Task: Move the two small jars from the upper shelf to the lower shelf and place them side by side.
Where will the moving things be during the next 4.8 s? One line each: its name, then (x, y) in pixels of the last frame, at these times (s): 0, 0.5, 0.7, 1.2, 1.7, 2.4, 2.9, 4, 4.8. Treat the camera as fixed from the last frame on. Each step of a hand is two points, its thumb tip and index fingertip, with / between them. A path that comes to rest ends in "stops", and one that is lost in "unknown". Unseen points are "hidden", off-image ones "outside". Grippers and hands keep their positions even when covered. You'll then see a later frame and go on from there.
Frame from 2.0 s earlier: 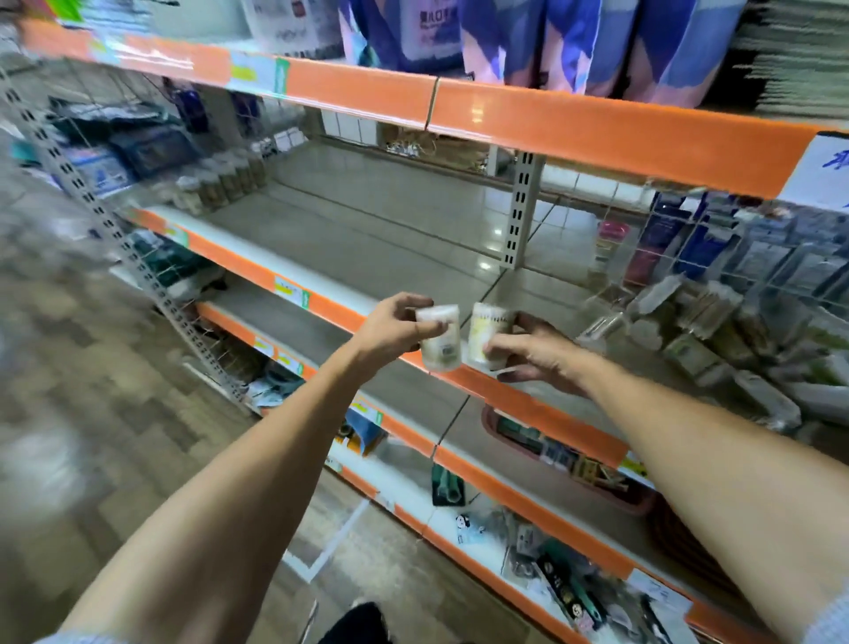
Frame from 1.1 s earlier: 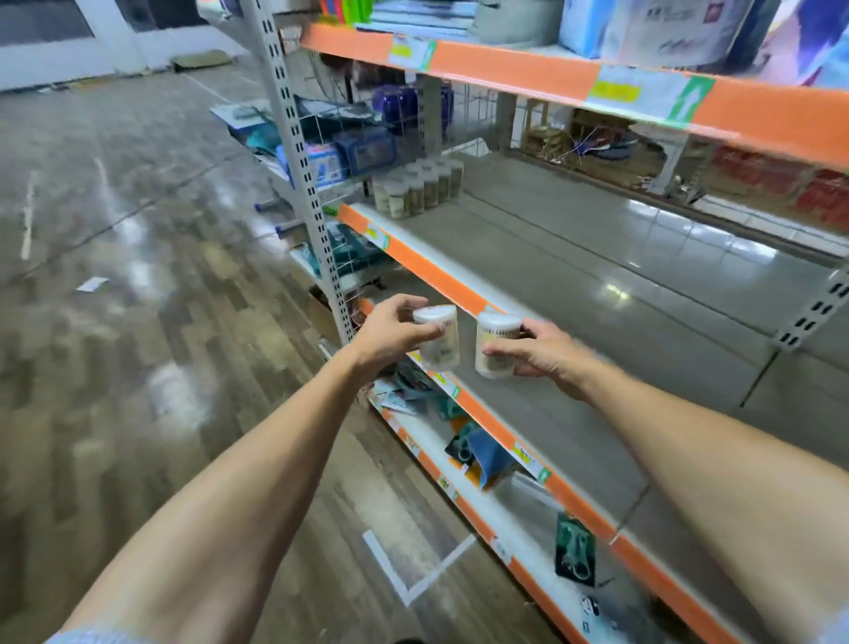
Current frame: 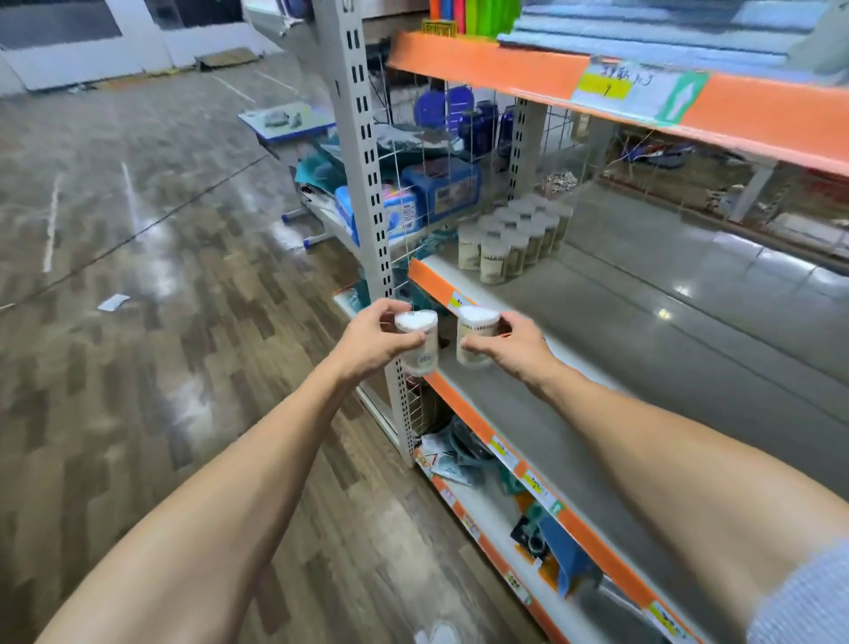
small heart-shaped toothpick jar with white lid: (418, 340) (439, 268) (444, 251) (451, 254) (455, 259) (453, 257) (453, 269) (453, 269) hidden
small heart-shaped toothpick jar with white lid: (476, 335) (495, 281) (490, 272) (474, 268) (473, 270) (473, 270) (473, 271) (473, 271) hidden
left hand: (422, 337)/(410, 309) (440, 266)/(431, 238) (442, 251)/(435, 220) (446, 248)/(444, 225) (446, 255)/(451, 227) (444, 257)/(452, 225) (441, 228)/(460, 204) (755, 526)/(788, 538) outside
right hand: (460, 343)/(473, 326) (478, 289)/(499, 273) (476, 280)/(496, 264) (461, 279)/(485, 261) (455, 277)/(489, 267) (458, 276)/(491, 268) (467, 298)/(514, 288) outside unknown

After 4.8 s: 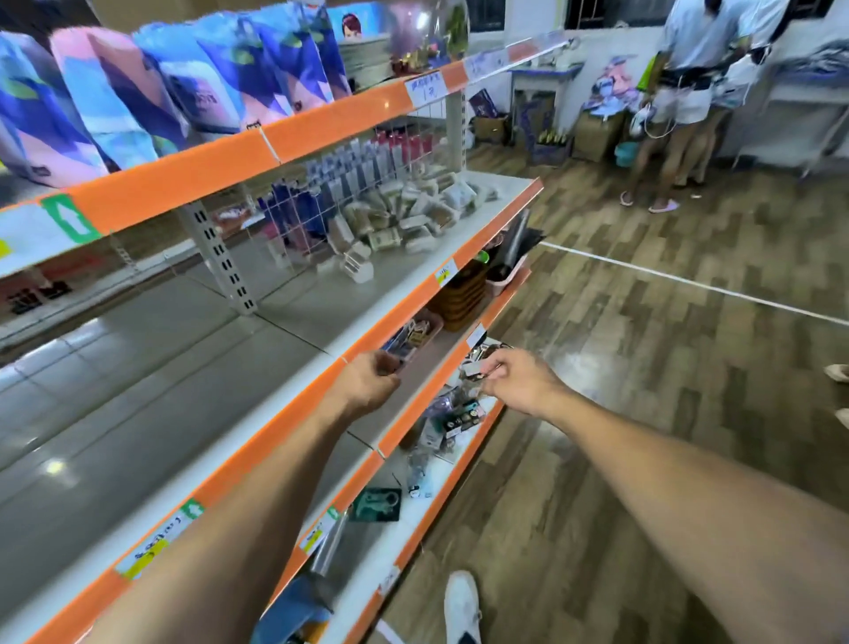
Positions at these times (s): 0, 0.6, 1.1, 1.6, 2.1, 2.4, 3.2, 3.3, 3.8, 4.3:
left hand: (391, 383)/(396, 382) (403, 288)/(399, 287) (386, 264)/(365, 263) (395, 262)/(358, 271) (376, 264)/(347, 268) (349, 252)/(334, 262) (353, 254)/(339, 263) (355, 260)/(343, 274) (387, 266)/(358, 263) (381, 260)/(361, 261)
right hand: (482, 385)/(478, 375) (457, 292)/(457, 286) (440, 256)/(436, 251) (430, 236)/(420, 230) (398, 219)/(396, 224) (391, 234)/(387, 226) (400, 236)/(383, 221) (400, 237)/(377, 222) (399, 247)/(377, 228) (390, 257)/(370, 232)

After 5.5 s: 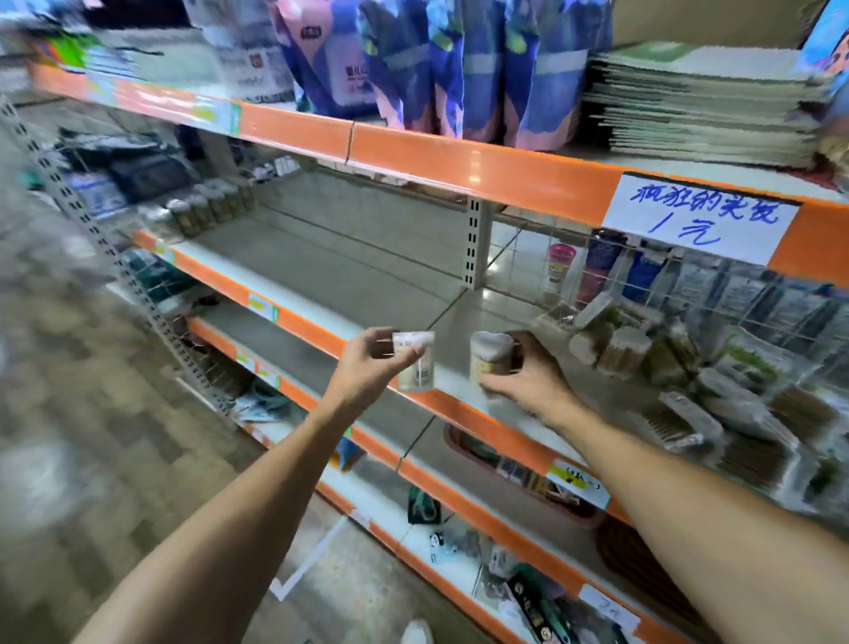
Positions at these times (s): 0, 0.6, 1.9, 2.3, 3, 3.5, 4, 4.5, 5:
small heart-shaped toothpick jar with white lid: (414, 360) (250, 368) (67, 295) (113, 247) (194, 198) (206, 180) (214, 177) (218, 176) (210, 172)
small heart-shaped toothpick jar with white lid: (491, 360) (313, 352) (118, 275) (155, 233) (202, 199) (195, 180) (213, 180) (221, 176) (219, 175)
left hand: (420, 350)/(406, 335) (254, 360)/(240, 348) (84, 295)/(74, 283) (131, 252)/(125, 239) (215, 216)/(221, 200) (232, 198)/(241, 183) (244, 191)/(253, 177) stops
right hand: (479, 381)/(491, 348) (311, 373)/(325, 328) (136, 297)/(143, 271) (177, 256)/(186, 235) (232, 227)/(250, 211) (233, 213)/(252, 199) (251, 208)/(270, 192) (258, 204)/(279, 191) (261, 205)/(280, 192)

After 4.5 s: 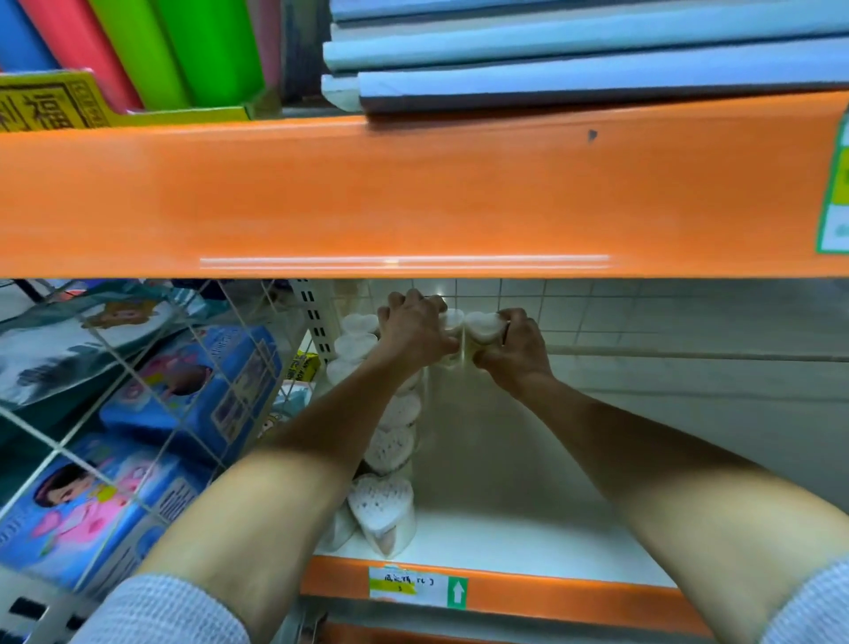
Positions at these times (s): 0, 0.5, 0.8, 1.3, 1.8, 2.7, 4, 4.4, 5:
small heart-shaped toothpick jar with white lid: (450, 336) (447, 337) (447, 338) (471, 342) stops
small heart-shaped toothpick jar with white lid: (483, 336) (483, 335) (485, 336) (507, 345) stops
left hand: (456, 339)/(441, 304) (447, 340)/(440, 307) (450, 345)/(441, 306) (494, 340)/(494, 315) (663, 433)/(657, 419) outside outside outside outside
right hand: (473, 354)/(498, 315) (474, 353)/(501, 317) (476, 360)/(510, 312) (543, 395)/(570, 356) (749, 468)/(766, 449) outside outside outside outside

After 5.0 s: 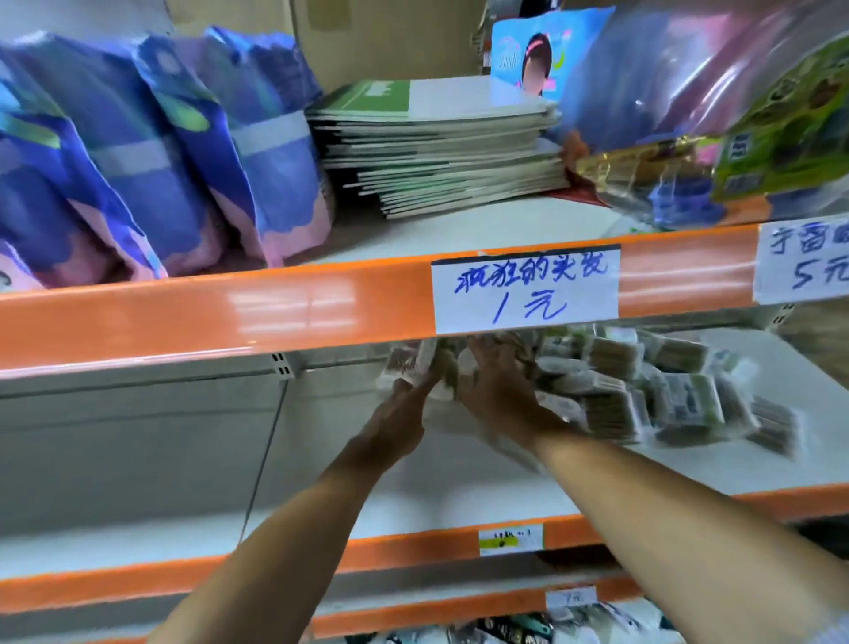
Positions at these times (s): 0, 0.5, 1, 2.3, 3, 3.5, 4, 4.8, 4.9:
small heart-shaped toothpick jar with white lid: (443, 376) (444, 384) (444, 377) (413, 400) (395, 400) (329, 434) (226, 534) outside outside
small heart-shaped toothpick jar with white lid: (468, 368) (461, 373) (484, 375) (467, 394) (456, 386) (392, 414) (296, 504) outside outside
left hand: (405, 418)/(443, 363) (418, 398)/(442, 364) (451, 393)/(434, 364) (417, 405)/(412, 377) (405, 403)/(390, 374) (339, 428)/(313, 406) (227, 531)/(201, 514) outside outside
right hand: (462, 380)/(467, 336) (445, 384)/(460, 358) (469, 387)/(478, 347) (469, 404)/(451, 366) (443, 385)/(461, 361) (374, 415)/(383, 404) (262, 507)/(278, 493) outside outside

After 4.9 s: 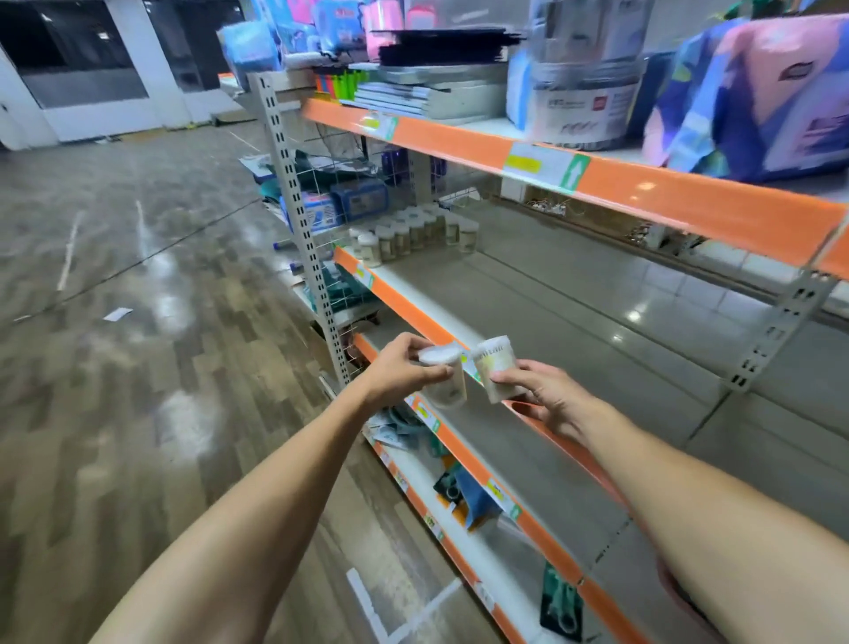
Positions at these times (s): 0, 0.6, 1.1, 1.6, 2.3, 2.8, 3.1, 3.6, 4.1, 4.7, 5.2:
small heart-shaped toothpick jar with white lid: (444, 374) (356, 340) (358, 278) (400, 240) (430, 229) stops
small heart-shaped toothpick jar with white lid: (497, 368) (393, 329) (388, 274) (428, 251) (441, 238) (442, 231) (446, 230) stops
left hand: (448, 372)/(432, 353) (359, 332)/(350, 317) (362, 275)/(354, 262) (406, 240)/(406, 230) (431, 229)/(440, 217) (436, 229)/(446, 215) (433, 227)/(442, 214) (436, 225)/(443, 210) (440, 228)/(448, 222) (454, 273)/(464, 273) (476, 342)/(490, 346)
right hand: (492, 380)/(494, 370) (386, 341)/(393, 334) (388, 291)/(390, 278) (426, 272)/(430, 251) (435, 253)/(452, 245) (440, 245)/(454, 237) (442, 244)/(461, 239) (441, 247)/(465, 243) (447, 261)/(465, 259) (466, 306)/(488, 312) (474, 400)/(505, 408)

